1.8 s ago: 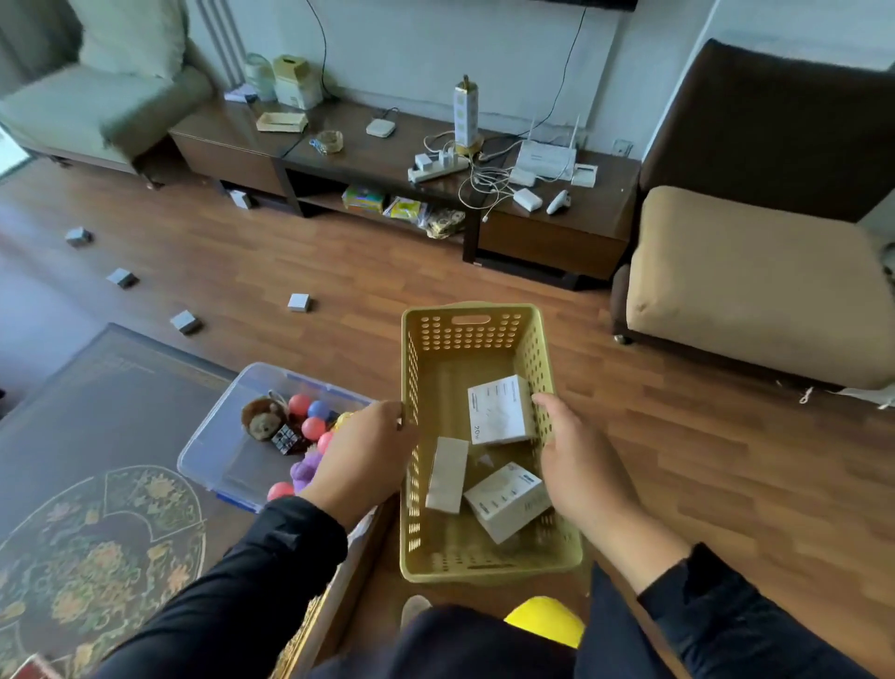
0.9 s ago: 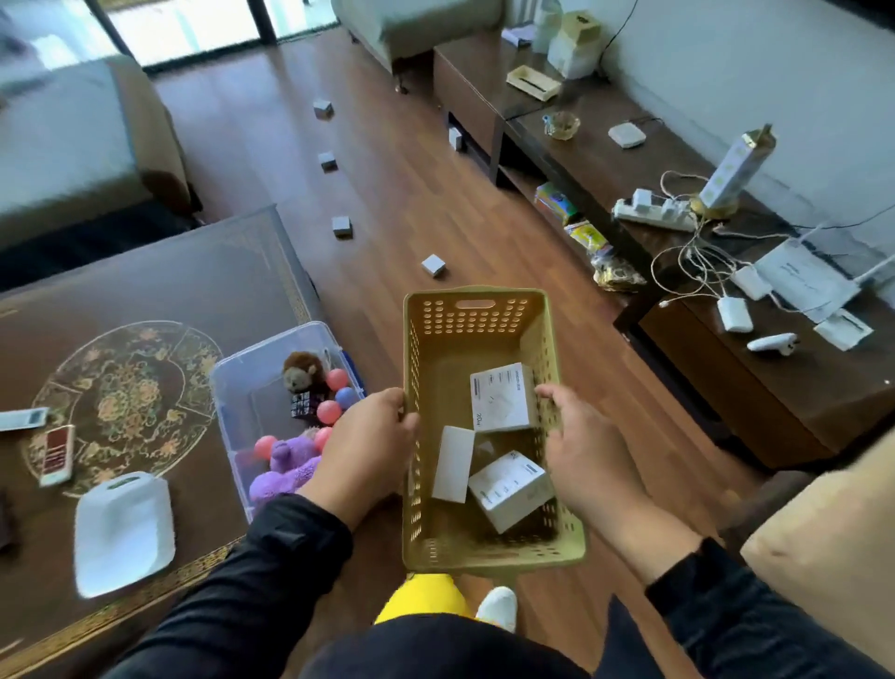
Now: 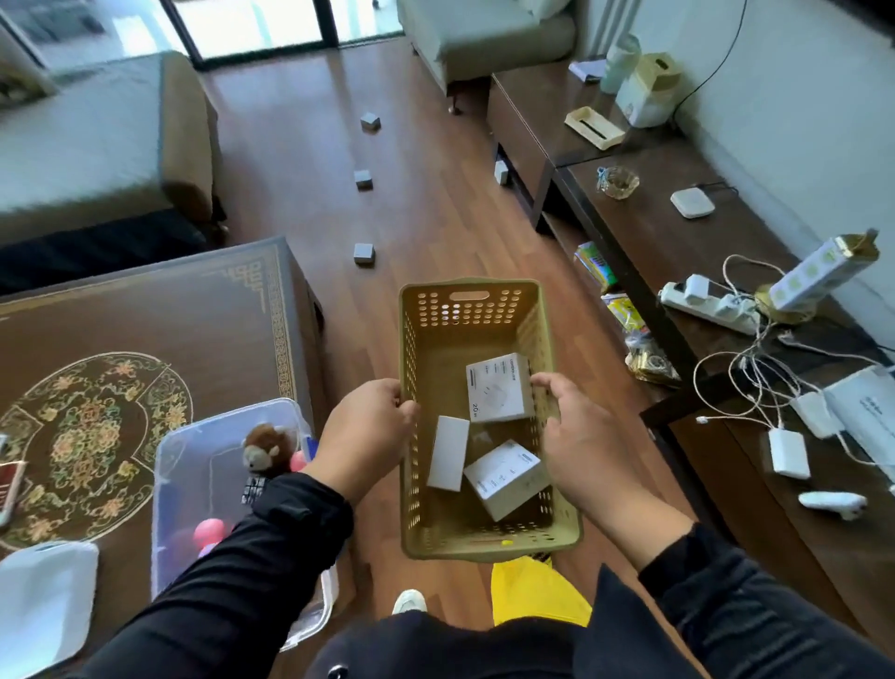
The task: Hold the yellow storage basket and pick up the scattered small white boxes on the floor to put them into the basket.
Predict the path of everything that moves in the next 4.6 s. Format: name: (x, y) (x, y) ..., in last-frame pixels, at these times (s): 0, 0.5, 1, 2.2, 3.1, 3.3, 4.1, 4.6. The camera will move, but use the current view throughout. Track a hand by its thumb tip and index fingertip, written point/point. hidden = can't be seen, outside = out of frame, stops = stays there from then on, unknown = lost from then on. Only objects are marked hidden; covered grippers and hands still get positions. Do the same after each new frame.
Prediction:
yellow storage basket: (482, 420) (471, 302) (398, 195) (373, 281) (391, 304) (396, 305) stops
small white box: (449, 310) (449, 310) (449, 310) (449, 310) (449, 310) (449, 310) (448, 314) (411, 273)
left hand: (412, 400)/(419, 418) (417, 303)/(424, 313) (356, 195)/(363, 204) (353, 293)/(357, 298) (372, 312)/(366, 315) (377, 313)/(371, 315) (379, 311)/(375, 311) (381, 314)/(379, 317)
right hand: (566, 416)/(538, 371) (518, 276)/(489, 258) (441, 186)/(420, 175) (384, 262)/(376, 263) (402, 286)/(392, 282) (409, 286)/(396, 276) (454, 315)/(438, 306) (410, 279)/(405, 259)

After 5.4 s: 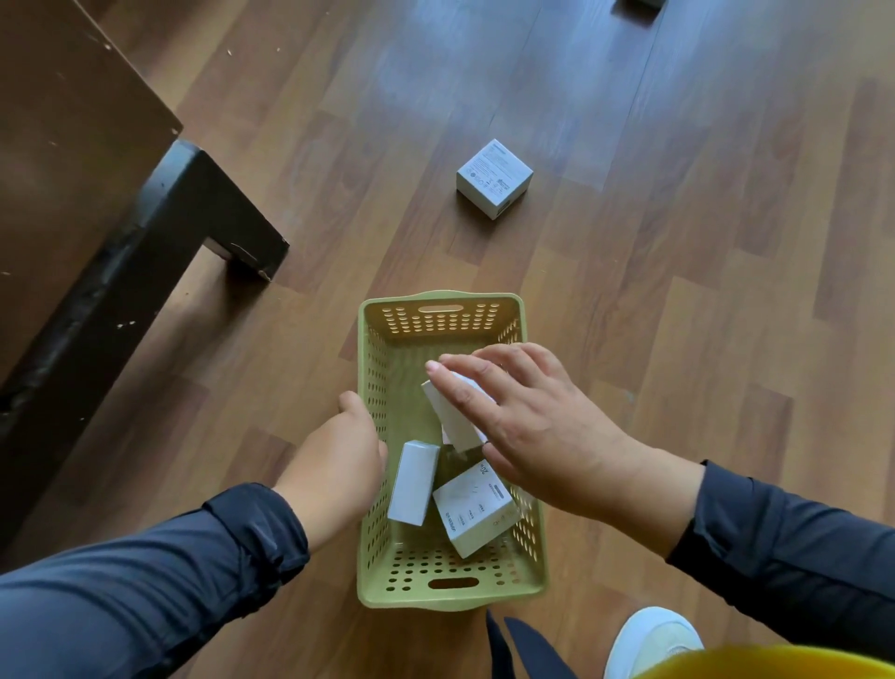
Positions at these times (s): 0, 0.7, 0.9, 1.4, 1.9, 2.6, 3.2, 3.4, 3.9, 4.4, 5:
yellow storage basket: (447, 451) (448, 450) (453, 430) (456, 403) (504, 368) (481, 281) (397, 173) (382, 132) (381, 138) (406, 175) (497, 119)
small white box: (454, 409) (420, 367) (419, 349) (421, 330) (488, 285) (473, 186) (359, 76) (336, 26) (341, 47) (360, 92) (454, 42)
small white box: (494, 178) (494, 178) (494, 178) (494, 178) (494, 178) (494, 178) (494, 178) (494, 178) (494, 178) (493, 177) (510, 27)
left hand: (362, 429)/(363, 396) (367, 425)/(354, 414) (369, 410)/(356, 400) (380, 398)/(371, 396) (424, 358)/(429, 350) (388, 276)/(400, 271) (305, 154)/(301, 152) (290, 134)/(288, 126) (301, 129)/(303, 118) (315, 166)/(316, 172) (426, 125)/(419, 123)
right hand: (485, 441)/(442, 361) (513, 434)/(509, 371) (508, 404)/(504, 344) (514, 370)/(531, 371) (569, 329)/(585, 342) (544, 232)/(547, 235) (461, 128)/(463, 128) (451, 77)/(456, 73) (485, 85)/(473, 95) (508, 183)/(466, 164) (502, 44)/outside

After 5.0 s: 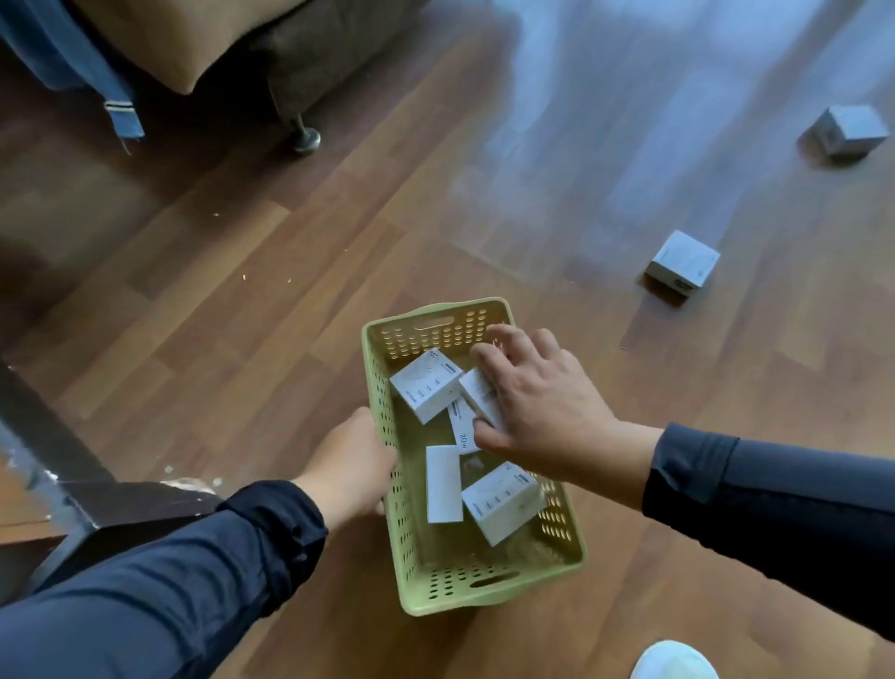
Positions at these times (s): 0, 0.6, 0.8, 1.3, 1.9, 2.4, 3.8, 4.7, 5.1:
yellow storage basket: (466, 455) (523, 439) (564, 427) (591, 406) (588, 403) (599, 406) (653, 394) (685, 349) (625, 316)
small white box: (427, 385) (487, 364) (532, 353) (571, 338) (570, 337) (574, 337) (614, 334) (640, 286) (581, 232)
small white box: (484, 395) (536, 406) (578, 396) (607, 386) (605, 386) (612, 386) (663, 368) (697, 325) (645, 286)
small white box: (682, 262) (682, 262) (682, 262) (682, 262) (684, 254) (656, 271) (618, 307) (655, 260) (611, 212)
left hand: (384, 456)/(379, 447) (449, 423)/(456, 417) (494, 406)/(501, 406) (516, 383)/(510, 379) (514, 415)/(512, 433) (516, 368)/(513, 363) (578, 367)/(592, 365) (606, 312)/(619, 315) (549, 260)/(557, 271)
right hand: (468, 421)/(474, 345) (582, 375)/(574, 345) (620, 358)/(614, 346) (654, 332)/(663, 334) (658, 288)/(675, 242) (644, 309)/(646, 261) (690, 327)/(692, 283) (746, 304)/(735, 274) (694, 270)/(688, 243)

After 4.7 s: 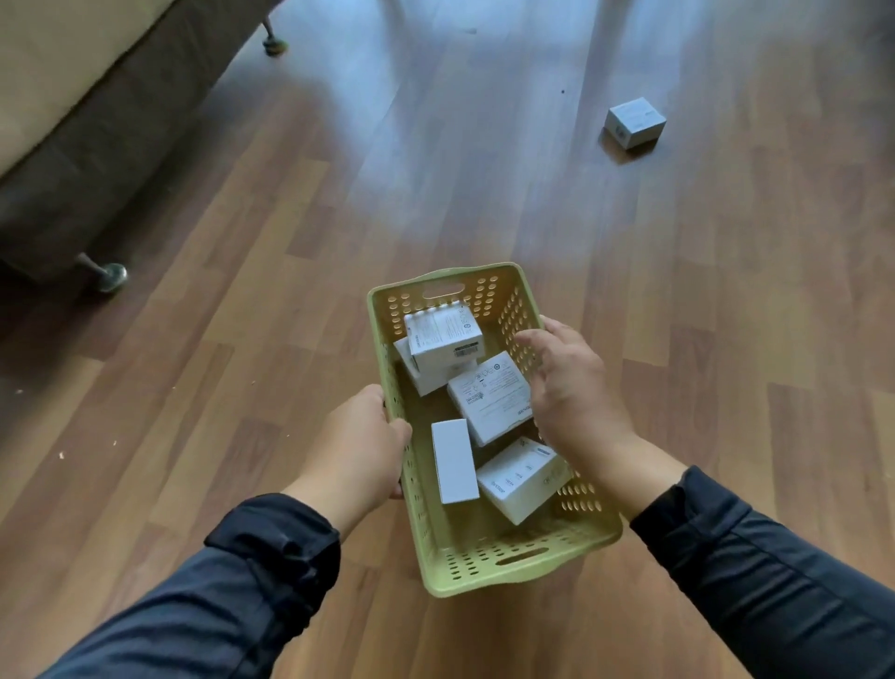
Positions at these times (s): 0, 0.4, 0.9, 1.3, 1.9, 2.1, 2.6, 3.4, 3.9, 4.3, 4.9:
yellow storage basket: (487, 427) (383, 440) hidden hidden hidden hidden hidden outside outside (872, 372) (891, 384)
small white box: (425, 375) (315, 364) outside hidden hidden hidden hidden outside outside (875, 311) outside
small white box: (492, 398) (395, 401) hidden hidden hidden hidden hidden outside outside outside outside
small white box: (443, 336) (342, 322) hidden hidden hidden hidden hidden outside outside outside outside
left hand: (397, 416)/(411, 414) (280, 411)/(298, 415) unknown
right hand: (532, 360)/(518, 330) (443, 365)/(435, 334) unknown

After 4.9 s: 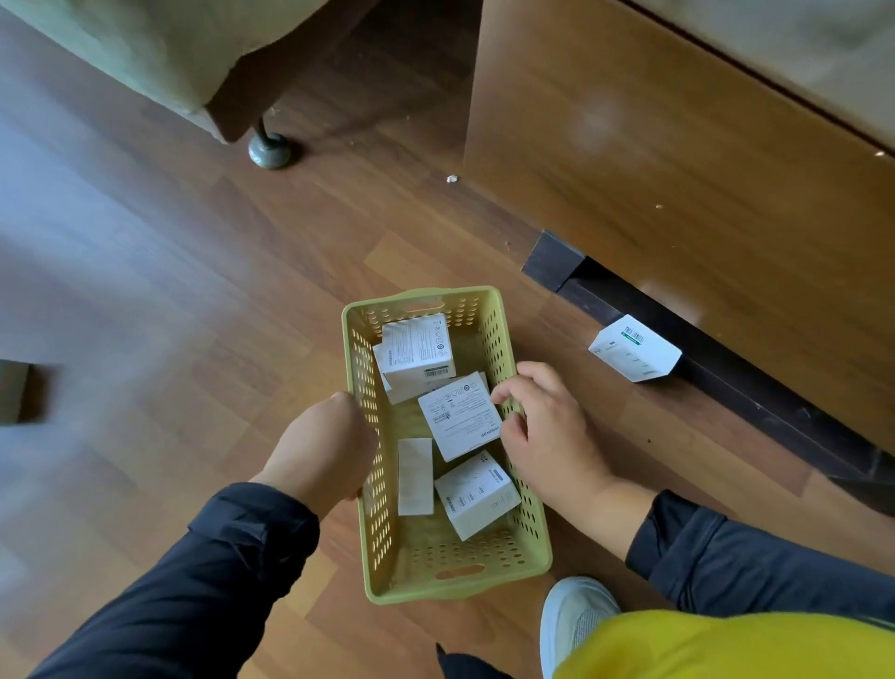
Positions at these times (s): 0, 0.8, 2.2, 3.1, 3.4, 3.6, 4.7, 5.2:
yellow storage basket: (443, 444) (513, 430) (516, 419) (402, 410) (325, 429) (261, 441) hidden outside
small white box: (392, 386) (476, 363) (473, 356) (334, 351) (238, 379) (165, 402) hidden outside
small white box: (460, 416) (534, 403) (523, 403) (418, 424) (339, 441) (277, 454) hidden hidden
small white box: (417, 351) (504, 334) (491, 325) (366, 306) (266, 327) (186, 344) hidden outside
small white box with green label: (635, 349) (635, 349) (553, 332) (396, 374) (315, 389) (245, 404) outside outside
left hand: (359, 423)/(351, 429) (427, 401)/(427, 401) (432, 392)/(434, 393) (292, 394)/(303, 399) (209, 425)/(215, 428) (138, 454)/(149, 457) unknown
right hand: (514, 413)/(494, 403) (586, 397)/(578, 400) (565, 349)/(594, 321) (406, 370)/(406, 340) (322, 381)/(314, 352) (242, 391)/(230, 360) outside outside

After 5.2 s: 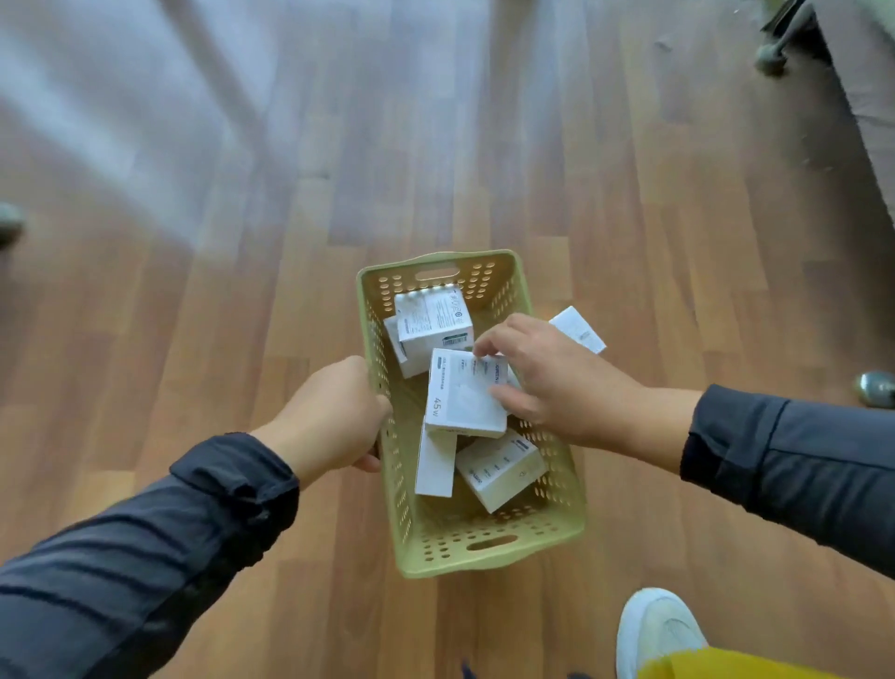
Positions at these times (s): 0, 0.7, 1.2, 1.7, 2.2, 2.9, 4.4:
yellow storage basket: (466, 413) (452, 418) (457, 417) (476, 420) (477, 422) (482, 422) (484, 426)
small white box: (400, 354) (388, 389) (397, 384) (418, 386) (417, 384) (423, 388) (420, 391)
small white box: hidden hidden hidden (502, 385) (506, 383) (511, 386) (514, 407)
small white box: (434, 319) (404, 352) (413, 348) (430, 348) (432, 347) (434, 350) (420, 367)
small white box with green label: (466, 392) (449, 402) (459, 401) (470, 402) (471, 402) (475, 404) (477, 411)
small white box: (578, 332) (578, 332) (578, 332) (578, 332) (538, 338) (520, 295) (448, 341)
left hand: (378, 402)/(374, 406) (381, 434)/(376, 434) (397, 458)/(376, 453) (418, 471)/(391, 459) (424, 474)/(392, 460) (430, 483)/(395, 453) (410, 444)/(414, 450)
right hand: (490, 383)/(474, 353) (454, 378)/(444, 361) (470, 379)/(458, 358) (526, 323)/(518, 317) (539, 346)/(530, 321) (536, 318)/(514, 275) (482, 330)/(476, 314)

